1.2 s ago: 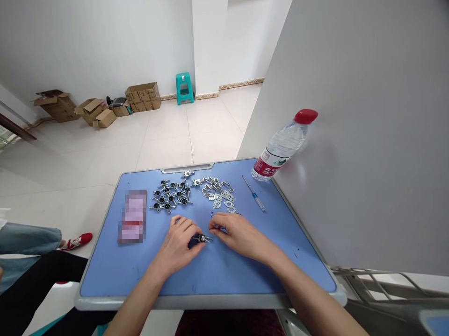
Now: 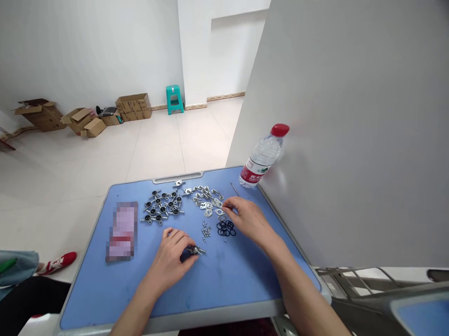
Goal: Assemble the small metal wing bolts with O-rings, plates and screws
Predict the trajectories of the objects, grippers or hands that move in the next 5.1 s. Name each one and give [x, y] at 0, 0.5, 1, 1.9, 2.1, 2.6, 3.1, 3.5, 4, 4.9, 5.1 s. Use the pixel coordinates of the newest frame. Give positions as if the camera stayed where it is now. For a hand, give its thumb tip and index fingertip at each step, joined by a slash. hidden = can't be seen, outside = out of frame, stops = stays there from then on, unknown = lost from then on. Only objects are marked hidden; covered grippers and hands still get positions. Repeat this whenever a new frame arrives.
small silver metal plate: [219, 212] [218, 211] [220, 211] [226, 217] [226, 215] [228, 216] [192, 239] [195, 247] [199, 250] [196, 249] [195, 248]
left hand: [194, 251]/[195, 250] [192, 251]/[192, 250] [194, 253]/[192, 251] [189, 247]/[186, 245] [190, 246]/[187, 245] [188, 244]/[186, 244] [187, 241]/[190, 247] [190, 249]/[188, 260] [193, 256]/[199, 255] [187, 255]/[201, 243] [188, 256]/[201, 243]
right hand: [226, 208]/[223, 211] [221, 210]/[222, 210] [222, 212]/[223, 210] [231, 215]/[229, 211] [230, 218]/[226, 215] [230, 215]/[230, 218] [190, 241]/[194, 243] [198, 241]/[199, 248] [212, 241]/[209, 251] [205, 248]/[203, 257] [204, 248]/[202, 256]

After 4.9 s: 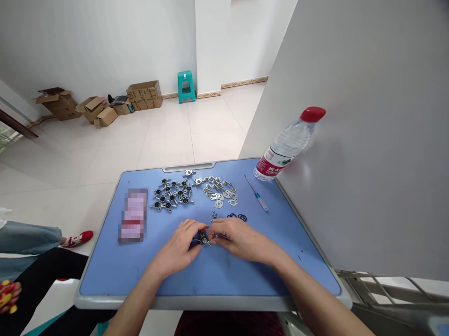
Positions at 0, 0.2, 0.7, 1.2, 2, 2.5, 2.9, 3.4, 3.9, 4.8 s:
left hand: [195, 243]/[210, 233] [196, 245]/[210, 233] [205, 242]/[205, 240] [207, 241]/[206, 240] [206, 241]/[204, 242] stops
right hand: [214, 238]/[212, 246] [213, 238]/[211, 245] [210, 234]/[209, 240] [220, 239]/[219, 242] [220, 242]/[221, 247] [220, 242]/[221, 247] [220, 242]/[221, 248] [230, 221]/[227, 226] [233, 217]/[227, 222] [223, 219]/[219, 221]

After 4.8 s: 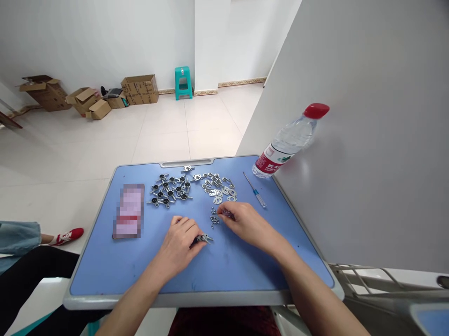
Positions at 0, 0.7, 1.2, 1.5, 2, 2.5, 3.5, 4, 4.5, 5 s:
right hand: [222, 215]/[218, 218] [211, 233]/[205, 240] [211, 233]/[207, 240] [211, 231]/[207, 238] [209, 234]/[206, 240] [208, 226]/[208, 228] [208, 221]/[208, 234] [205, 226]/[202, 228] [209, 230]/[197, 228] [211, 227]/[198, 221]

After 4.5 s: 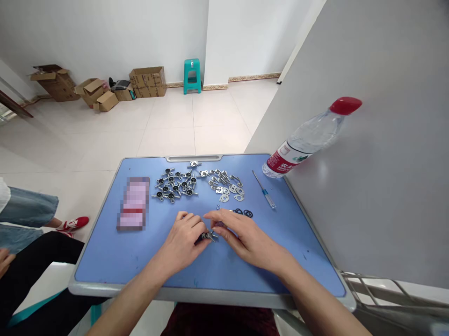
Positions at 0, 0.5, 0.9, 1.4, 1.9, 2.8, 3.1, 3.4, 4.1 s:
metal wing bolt: [208, 236] [208, 236] [207, 236] [208, 236] [208, 235] [200, 230] stops
thin silver hex key: [212, 230] [213, 229] [213, 229] [216, 226] [217, 227] [213, 226] [207, 219] [208, 210] [209, 247]
left hand: [208, 234]/[203, 239] [208, 235]/[203, 239] [208, 236]/[203, 239] [209, 235]/[202, 239] [208, 237]/[205, 237] [204, 232]/[195, 230] [199, 242]/[196, 245] [194, 240]/[195, 245] [196, 239]/[204, 209]
right hand: [216, 227]/[203, 224] [219, 225]/[205, 217] [219, 224]/[205, 217] [212, 225]/[212, 225] [224, 214]/[226, 220] [215, 214]/[217, 219] [214, 213]/[213, 216] [218, 207]/[219, 207] [210, 241]/[211, 243]

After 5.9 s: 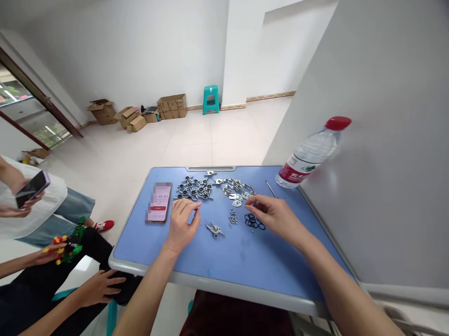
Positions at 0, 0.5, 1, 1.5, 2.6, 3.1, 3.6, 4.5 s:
thin silver hex key: [200, 204] hidden hidden hidden hidden hidden hidden [238, 214]
left hand: [196, 210]/[202, 207] [201, 211]/[207, 212] [200, 211]/[207, 212] [211, 220]/[219, 220] [220, 225]/[220, 230] [216, 217]/[214, 227] [218, 217]/[215, 229] [210, 223]/[212, 218]
right hand: [245, 206]/[245, 210] [257, 224]/[251, 229] [257, 228]/[257, 236] [229, 222]/[227, 225] [220, 224]/[218, 217] [219, 228]/[218, 230] [223, 224]/[218, 225] [239, 212]/[237, 216]

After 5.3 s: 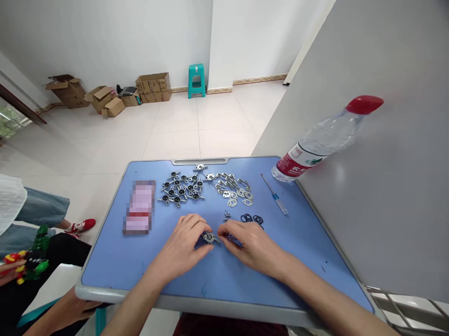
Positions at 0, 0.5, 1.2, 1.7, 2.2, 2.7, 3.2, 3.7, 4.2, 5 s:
thin silver hex key: [218, 236] [217, 238] hidden hidden [217, 238] [226, 235] [238, 230] [219, 234] stops
right hand: [222, 235]/[219, 239] [221, 236]/[218, 240] [219, 235]/[218, 241] [219, 237]/[217, 245] [222, 235]/[215, 238] [220, 240]/[216, 247] [239, 217]/[231, 230] [227, 224]/[222, 234] [222, 230]/[215, 231] [224, 233]/[210, 226]

